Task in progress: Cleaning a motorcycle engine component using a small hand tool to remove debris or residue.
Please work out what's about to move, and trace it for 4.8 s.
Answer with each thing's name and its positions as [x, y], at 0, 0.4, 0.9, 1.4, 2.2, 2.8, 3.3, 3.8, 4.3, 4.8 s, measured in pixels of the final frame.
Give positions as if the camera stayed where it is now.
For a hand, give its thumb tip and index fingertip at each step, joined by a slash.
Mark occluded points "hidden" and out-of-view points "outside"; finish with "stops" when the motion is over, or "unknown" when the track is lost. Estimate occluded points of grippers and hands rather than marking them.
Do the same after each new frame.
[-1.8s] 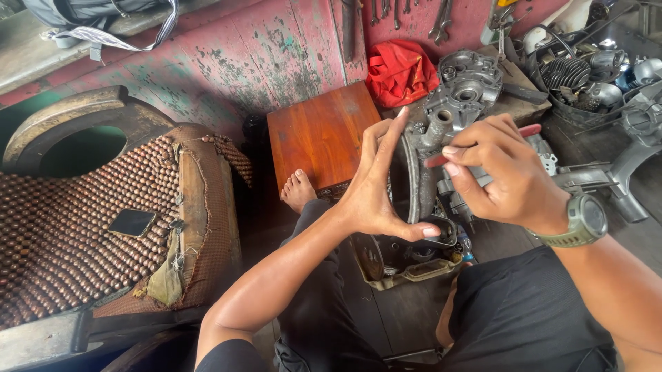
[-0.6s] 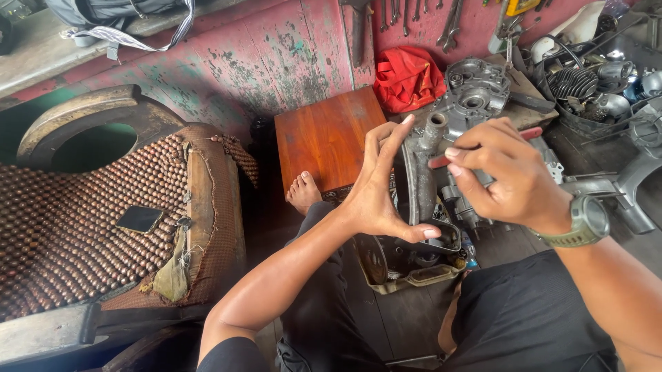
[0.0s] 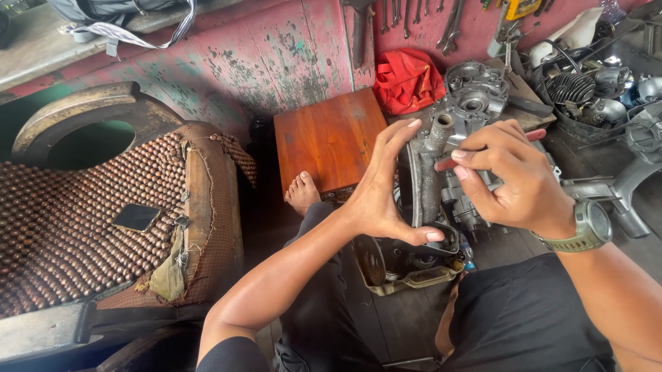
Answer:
small red-handled hand tool: [446, 164] [456, 156] [442, 170] [445, 165] [457, 151] [460, 150] [447, 165] [444, 167] [456, 152] [456, 155]
right hand: [461, 165]/[464, 163] [471, 154]/[476, 157] [455, 171]/[462, 171] [458, 167]/[464, 167] [470, 151]/[474, 154] [475, 149]/[477, 151] [461, 166]/[466, 169] [457, 168]/[466, 170] [470, 153]/[477, 160] [470, 153]/[477, 158]

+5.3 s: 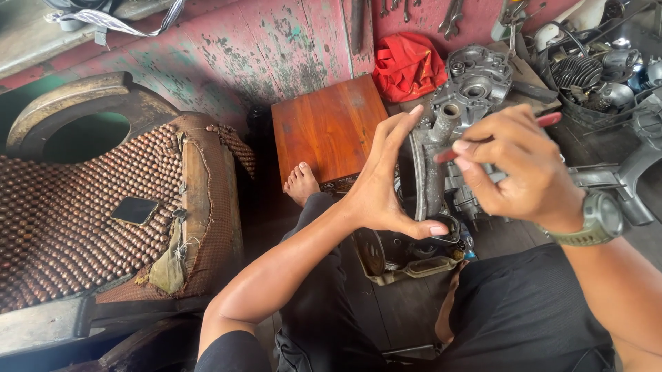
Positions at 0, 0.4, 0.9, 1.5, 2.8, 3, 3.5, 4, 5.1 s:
small red-handled hand tool: [447, 156] [460, 139] [453, 147] [457, 142] [446, 152] [460, 140] [458, 145] [450, 157] [452, 161]
right hand: [459, 155]/[468, 159] [475, 139]/[480, 142] [470, 146]/[475, 153] [471, 143]/[478, 147] [461, 152]/[472, 160] [475, 136]/[481, 142] [474, 143]/[483, 151] [466, 156]/[473, 159] [466, 160]/[473, 164]

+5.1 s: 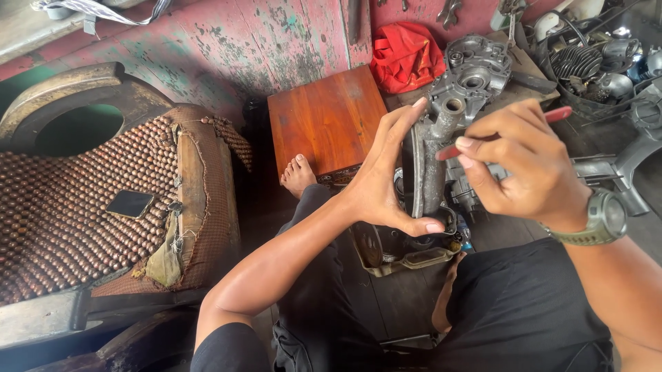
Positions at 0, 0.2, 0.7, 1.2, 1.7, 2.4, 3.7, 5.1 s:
gray metal engine cover: [431, 160] [432, 158] [431, 158] [431, 159] [429, 159] [428, 157] [426, 152] [416, 157]
small red-handled hand tool: [449, 152] [457, 143] [461, 138] [462, 137] [457, 139] [451, 145] [452, 134] [426, 149]
left hand: [441, 230]/[420, 107] [441, 228]/[419, 104] [443, 228]/[418, 107] [443, 228]/[417, 106] [441, 227]/[419, 104] [439, 226]/[414, 103] [439, 219]/[413, 99] [442, 216]/[387, 95]
right hand: [463, 151]/[470, 155] [475, 141]/[483, 152] [478, 134]/[484, 139] [480, 131]/[487, 140] [475, 137]/[483, 147] [464, 142]/[475, 148] [469, 134]/[477, 143] [441, 147]/[445, 152]

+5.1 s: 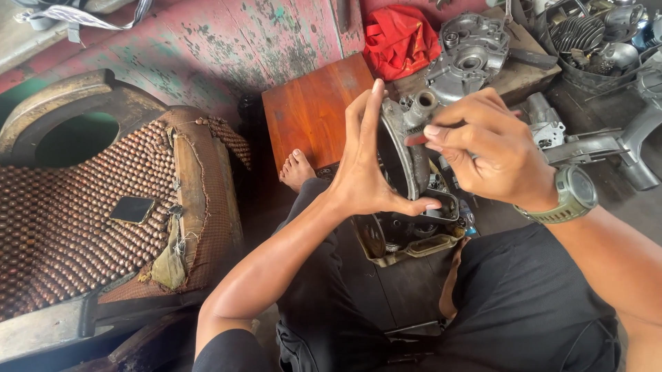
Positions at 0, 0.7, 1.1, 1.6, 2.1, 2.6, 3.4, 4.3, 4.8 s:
gray metal engine cover: [408, 148] [408, 152] [420, 163] [418, 163] [416, 159] [415, 157] [413, 152] [481, 132] [464, 135]
small red-handled hand tool: [418, 139] [472, 102] [435, 140] [445, 126] [445, 115] [440, 116] [445, 107] [496, 111] [481, 116]
left hand: [438, 207]/[374, 86] [429, 218]/[386, 88] [423, 232]/[415, 113] [421, 229]/[416, 114] [417, 220]/[416, 111] [416, 217]/[415, 110] [416, 213]/[413, 103] [482, 186]/[477, 75] [467, 185]/[457, 67]
right hand: [433, 136]/[437, 142] [484, 105]/[483, 96] [451, 135]/[451, 136] [461, 124]/[454, 118] [461, 114]/[461, 114] [458, 115]/[462, 116] [462, 108]/[458, 107] [495, 139]/[509, 102] [496, 162]/[498, 113]

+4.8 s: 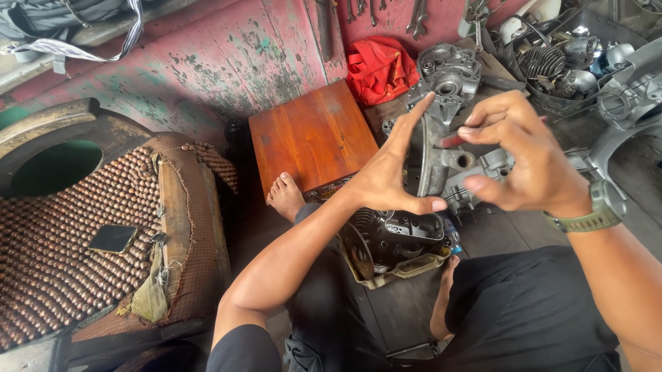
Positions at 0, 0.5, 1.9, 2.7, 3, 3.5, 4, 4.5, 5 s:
gray metal engine cover: [438, 158] [430, 165] [396, 173] [402, 172] stops
small red-handled hand tool: [452, 141] [445, 152] [421, 154] [426, 144] [424, 148] [423, 154] stops
left hand: [443, 206]/[428, 96] [437, 212]/[421, 99] [407, 224]/[386, 111] [411, 222]/[389, 112] [414, 225]/[393, 113] stops
right hand: [468, 184]/[467, 137] [459, 153]/[455, 147] [433, 151]/[432, 146] [444, 140]/[445, 138] [440, 148]/[443, 143] [439, 151]/[444, 147] [436, 156]/[440, 150] stops

